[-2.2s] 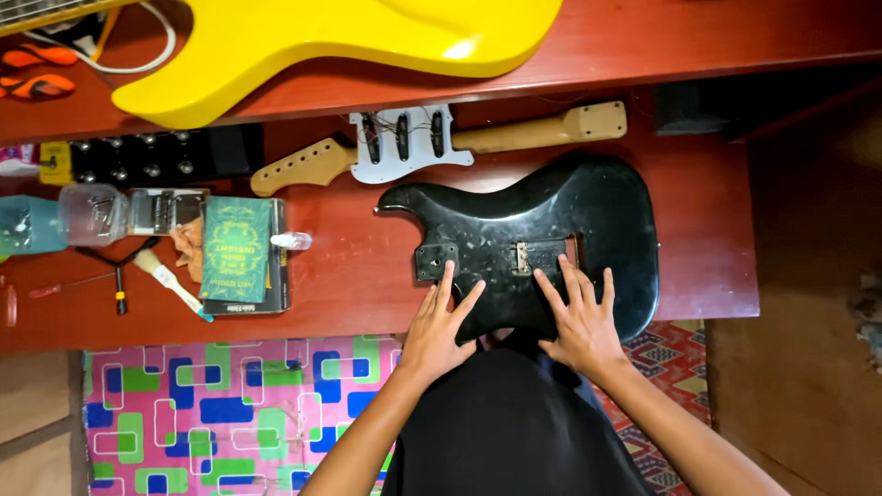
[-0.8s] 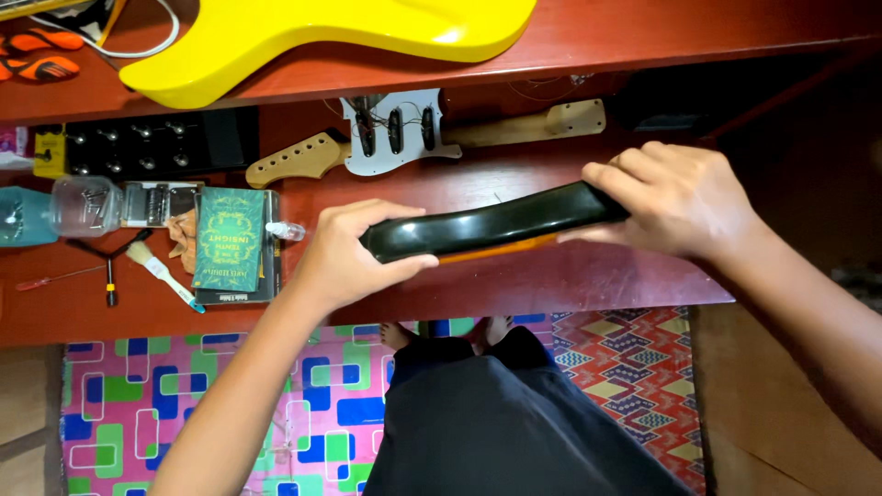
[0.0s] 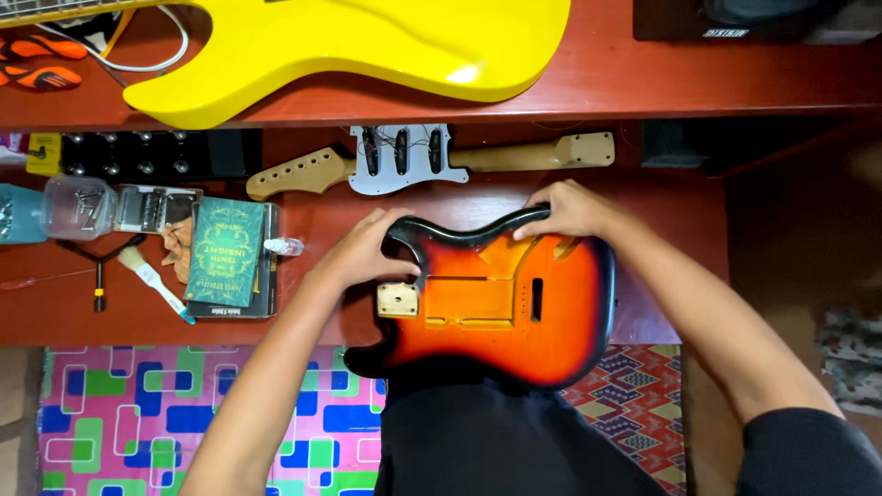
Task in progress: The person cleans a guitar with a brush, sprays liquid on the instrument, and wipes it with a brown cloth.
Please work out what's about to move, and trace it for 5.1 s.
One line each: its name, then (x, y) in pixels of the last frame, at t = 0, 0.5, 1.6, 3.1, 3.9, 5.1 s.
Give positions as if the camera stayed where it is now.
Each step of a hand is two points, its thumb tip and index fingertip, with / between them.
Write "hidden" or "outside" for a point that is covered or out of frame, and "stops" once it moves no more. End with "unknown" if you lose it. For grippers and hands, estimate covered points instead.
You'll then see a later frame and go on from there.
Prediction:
sunburst guitar body: (493, 296) (478, 284) (403, 276) (377, 273) (419, 272) (408, 278)
white brush with teal tip: (153, 281) (153, 281) (153, 283) (287, 335) (420, 250) (439, 217)
left hand: (418, 279)/(414, 213) (432, 365)/(419, 297) (202, 303)/(193, 296) (210, 351)/(201, 316) (379, 306)/(349, 258) (351, 303)/(351, 258)
right hand: (519, 244)/(524, 225) (502, 223)/(516, 204) (320, 293)/(332, 265) (282, 371)/(287, 349) (427, 260)/(427, 259) (453, 236)/(460, 246)

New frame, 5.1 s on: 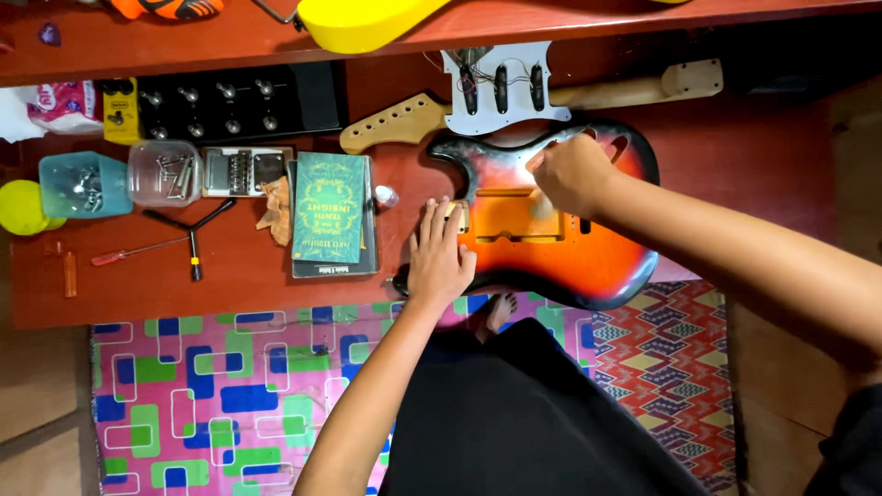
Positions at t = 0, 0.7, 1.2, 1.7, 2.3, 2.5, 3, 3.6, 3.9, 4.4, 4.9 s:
white brush with teal tip: (540, 161) (500, 186) (562, 180) (551, 161) (569, 159) (596, 148) (573, 131) (527, 227) (520, 224) (499, 202) (548, 194)
right hand: (557, 180)/(564, 189) (513, 194)/(522, 193) (578, 176)/(590, 176) (571, 151)/(582, 150) (586, 154)/(593, 161) (597, 157)/(596, 167) (567, 144)/(592, 151) (539, 203)/(551, 201) (529, 207)/(526, 210) (517, 193)/(523, 193) (566, 207)/(575, 207)

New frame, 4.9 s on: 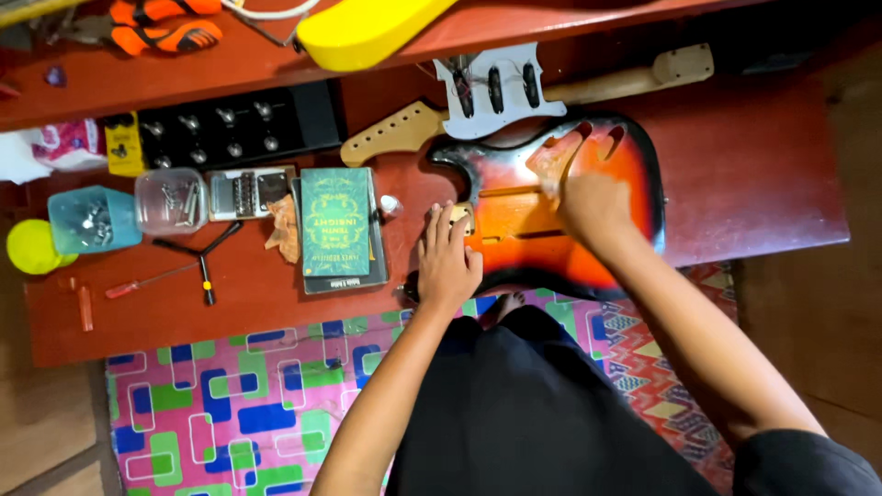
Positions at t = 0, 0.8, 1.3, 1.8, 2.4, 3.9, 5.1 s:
white brush with teal tip: (557, 193) (494, 221) (542, 219) (568, 145) (581, 154) (611, 216) (585, 219)
left hand: (471, 253)/(469, 220) (472, 256)/(470, 220) (474, 256)/(472, 221) (472, 259)/(471, 222) (481, 259)/(478, 228) (473, 259)/(474, 223) (555, 260)/(551, 236)
right hand: (575, 205)/(584, 204) (489, 202)/(494, 204) (542, 193)/(549, 191) (583, 121)/(593, 133) (598, 174)/(599, 172) (614, 215)/(635, 211) (577, 184)/(589, 185)

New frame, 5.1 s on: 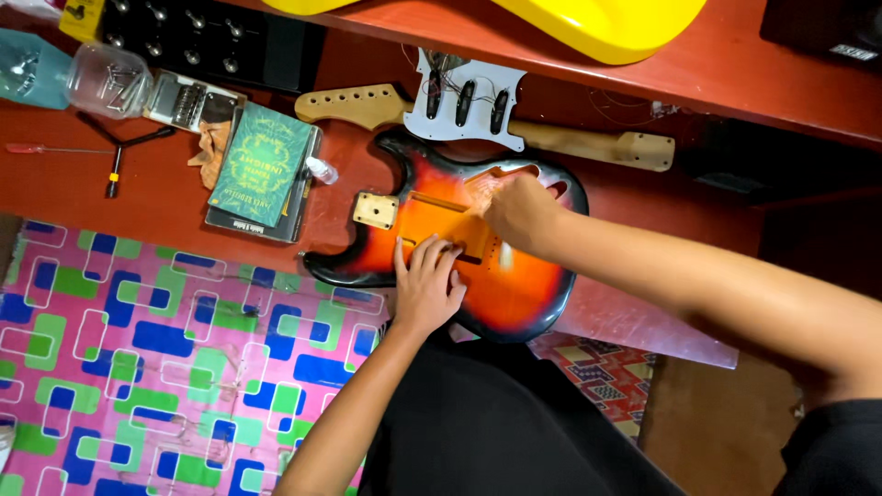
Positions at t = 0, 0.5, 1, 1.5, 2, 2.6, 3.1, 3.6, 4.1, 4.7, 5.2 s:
white brush with teal tip: (504, 251) (575, 202) (568, 220) (554, 196) (586, 200) (576, 183) (566, 187) (571, 193) (597, 183) (590, 185) (564, 191)
left hand: (454, 276)/(459, 252) (456, 275)/(462, 250) (456, 276)/(464, 250) (461, 299)/(464, 260) (462, 310)/(462, 261) (485, 296)/(461, 257) (482, 295)/(462, 262) (479, 301)/(463, 266) (475, 299)/(460, 264) (477, 294)/(462, 263) (476, 291)/(461, 264)
right hand: (508, 215)/(520, 220) (582, 193)/(601, 195) (582, 215)/(576, 217) (564, 200)/(576, 202) (579, 207)/(582, 192) (572, 176)/(570, 188) (557, 193)/(561, 193) (578, 207)/(577, 192) (591, 197)/(597, 187) (563, 199)/(568, 192) (551, 202)/(561, 193)

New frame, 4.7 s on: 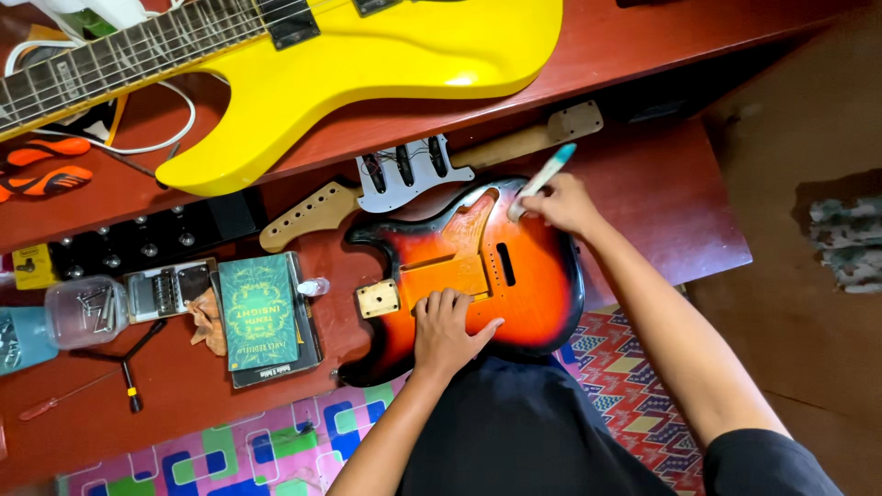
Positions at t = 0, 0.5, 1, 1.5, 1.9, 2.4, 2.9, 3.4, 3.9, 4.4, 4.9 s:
white brush with teal tip: (542, 179) (523, 197) (562, 165) (530, 217) (547, 191) (518, 236) (534, 207) (548, 198) (523, 260) (530, 273) (518, 257)
right hand: (526, 203)/(526, 194) (518, 212)/(521, 200) (537, 171)/(538, 166) (525, 216)/(521, 205) (541, 198)/(532, 187) (528, 241)/(514, 218) (523, 220)/(519, 203) (525, 206)/(519, 201) (502, 272)/(500, 267) (518, 267)/(517, 266) (521, 268)/(523, 259)

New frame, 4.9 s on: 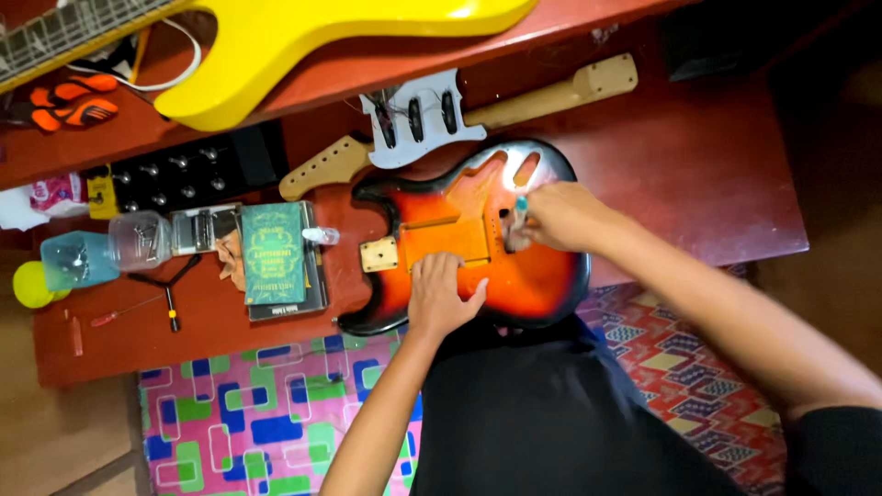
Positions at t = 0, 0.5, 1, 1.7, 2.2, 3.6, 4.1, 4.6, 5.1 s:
white brush with teal tip: (520, 218) (501, 221) (511, 221) (533, 226) (497, 216) (561, 219) (534, 200) (555, 192) (509, 226)
right hand: (521, 229)/(526, 221) (513, 245)/(511, 245) (513, 233)/(507, 244) (527, 239)/(517, 244) (504, 233)/(501, 223) (535, 219)/(540, 213) (513, 210)/(512, 207) (532, 190)/(534, 186) (512, 229)/(515, 245)

